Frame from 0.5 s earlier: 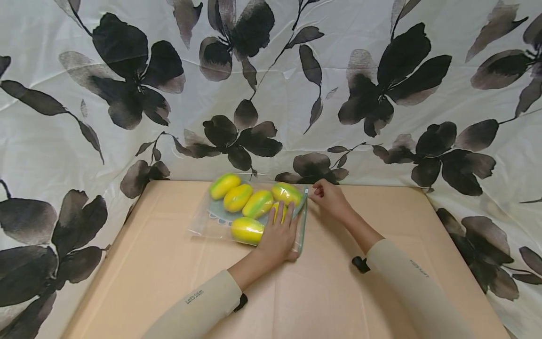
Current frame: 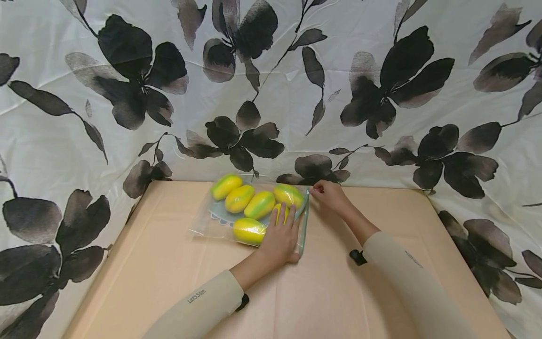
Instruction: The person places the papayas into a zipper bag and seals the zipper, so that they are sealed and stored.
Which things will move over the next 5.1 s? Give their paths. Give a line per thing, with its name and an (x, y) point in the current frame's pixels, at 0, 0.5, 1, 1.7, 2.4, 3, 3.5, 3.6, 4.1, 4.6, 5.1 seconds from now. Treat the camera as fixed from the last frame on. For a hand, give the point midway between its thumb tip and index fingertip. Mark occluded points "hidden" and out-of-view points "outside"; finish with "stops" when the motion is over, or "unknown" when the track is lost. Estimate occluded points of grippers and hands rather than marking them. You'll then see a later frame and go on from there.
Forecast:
right hand: (311, 190) (308, 196) (309, 195) (308, 192) (306, 189) (304, 187) (304, 190) (305, 191) (306, 200) (305, 207) (305, 222)

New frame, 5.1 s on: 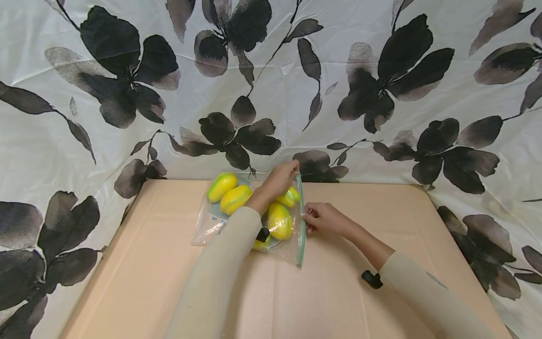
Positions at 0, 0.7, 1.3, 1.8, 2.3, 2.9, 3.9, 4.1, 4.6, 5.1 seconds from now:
left hand: (297, 174) (296, 173) (291, 168) (288, 167) (286, 169) (287, 174) (252, 177) (233, 181) (202, 195) (205, 205)
right hand: (303, 220) (304, 235) (304, 243) (307, 255) (309, 257) (307, 231) (297, 209) (297, 210) (297, 209) (301, 212)

